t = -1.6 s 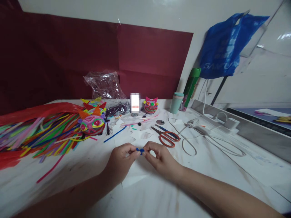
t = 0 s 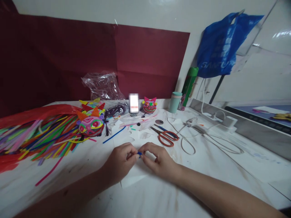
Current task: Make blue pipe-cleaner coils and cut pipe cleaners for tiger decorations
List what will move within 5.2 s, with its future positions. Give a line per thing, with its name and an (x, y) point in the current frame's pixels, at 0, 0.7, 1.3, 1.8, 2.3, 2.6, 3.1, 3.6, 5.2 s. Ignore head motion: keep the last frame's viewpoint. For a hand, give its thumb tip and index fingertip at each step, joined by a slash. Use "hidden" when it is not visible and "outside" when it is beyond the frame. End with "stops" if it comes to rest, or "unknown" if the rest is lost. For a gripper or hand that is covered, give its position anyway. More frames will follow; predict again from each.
blue pipe-cleaner coil: (140, 154) (140, 150) (141, 150) (141, 157) (141, 159) (141, 159) (131, 152) (123, 146) (117, 148)
white hot glue gun: (190, 122) (190, 122) (190, 122) (190, 122) (190, 122) (190, 122) (192, 119) hidden (144, 152)
left hand: (136, 155)/(135, 159) (140, 153)/(140, 154) (139, 152)/(137, 158) (141, 156)/(138, 160) (141, 157)/(137, 161) (142, 157)/(135, 160) unknown
right hand: (143, 157)/(139, 156) (142, 152)/(142, 158) (143, 151)/(143, 158) (142, 151)/(141, 157) (141, 153)/(142, 156) (142, 147)/(143, 152) (193, 121)/(195, 119) unknown

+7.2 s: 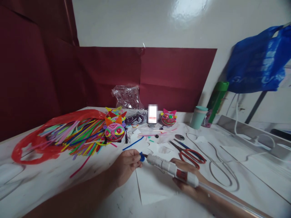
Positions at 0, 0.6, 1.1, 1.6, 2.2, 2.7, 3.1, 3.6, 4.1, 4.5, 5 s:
blue pipe-cleaner coil: (142, 157) (141, 157) (146, 155) (146, 158) (146, 164) (149, 164) stops
white hot glue gun: hidden (174, 158) (209, 126) (215, 142) (212, 143) stops
left hand: (141, 156)/(139, 159) (141, 156)/(139, 158) (145, 155)/(138, 152) (145, 157)/(142, 159) (146, 162)/(143, 165) (148, 164)/(143, 167) (146, 163)/(144, 168) (145, 165)/(145, 172) (145, 165)/(144, 172) (147, 164)/(147, 169) (147, 163)/(148, 165)

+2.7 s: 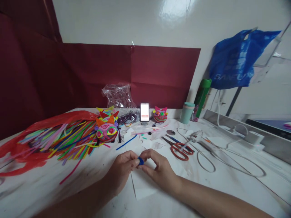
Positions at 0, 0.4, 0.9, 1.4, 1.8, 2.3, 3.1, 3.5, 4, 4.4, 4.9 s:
blue pipe-cleaner coil: (141, 161) (141, 161) (142, 164) (142, 165) (143, 163) (142, 162) (142, 168) (142, 168) (142, 164) (144, 159) (139, 157)
left hand: (140, 161)/(136, 165) (139, 161)/(137, 165) (138, 162)/(138, 169) (138, 163)/(137, 169) (140, 161)/(140, 166) (139, 160)/(141, 162) (143, 164)/(138, 168) (142, 165)/(139, 167) (139, 157)/(137, 163) (141, 160)/(140, 162) (139, 158)/(136, 162)
right hand: (140, 166)/(141, 162) (144, 161)/(142, 164) (145, 162)/(144, 167) (145, 164)/(144, 169) (146, 161)/(144, 166) (146, 160)/(144, 164) (145, 167)/(144, 173) (145, 167)/(144, 172) (146, 161)/(145, 165) (146, 156)/(146, 161) (147, 156)/(143, 158)

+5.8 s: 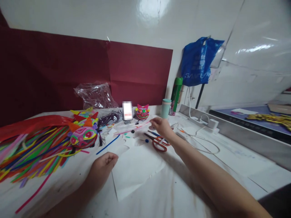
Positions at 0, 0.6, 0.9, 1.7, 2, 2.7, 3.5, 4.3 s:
blue pipe-cleaner coil: (147, 141) (146, 140) (145, 149) stops
blue pipe cleaner: (108, 145) (108, 145) (108, 145) (108, 145) (114, 142) (132, 155) (122, 165) outside
left hand: (117, 158)/(117, 161) (127, 181)/(130, 174) (124, 177)/(126, 174) (100, 151)/(101, 153) (101, 149)/(102, 153) (129, 162)/(130, 164) (122, 167)/(120, 174) (126, 171)/(120, 179)
right hand: (151, 122)/(150, 125) (143, 139)/(143, 136) (145, 133)/(145, 131) (168, 136)/(163, 137) (152, 148)/(150, 150) (134, 148)/(133, 154) (128, 161)/(126, 167) (129, 169)/(126, 176)

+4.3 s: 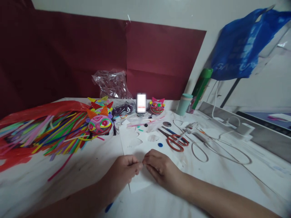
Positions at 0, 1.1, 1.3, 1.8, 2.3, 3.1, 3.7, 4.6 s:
blue pipe cleaner: (109, 207) (127, 184) (127, 184) (126, 183) (137, 167) (136, 167) (139, 164) (138, 164)
left hand: (143, 165)/(136, 171) (143, 162)/(141, 166) (143, 163)/(142, 168) (142, 163)/(138, 167) (142, 169)/(140, 174) (140, 165)/(140, 171) (140, 162)/(141, 167) (140, 162)/(141, 168)
right hand: (147, 164)/(142, 170) (143, 161)/(143, 159) (142, 159)/(143, 160) (143, 162)/(144, 165) (148, 168)/(145, 173) (148, 165)/(147, 169) (146, 160)/(147, 163) (146, 163)/(146, 162)

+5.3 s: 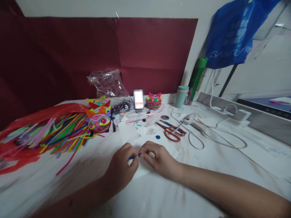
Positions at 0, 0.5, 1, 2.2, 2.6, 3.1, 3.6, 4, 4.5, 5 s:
blue pipe cleaner: (134, 156) (134, 154) (134, 156) (136, 156) (137, 156) (135, 155) (140, 157) (133, 152) (137, 154) (136, 156)

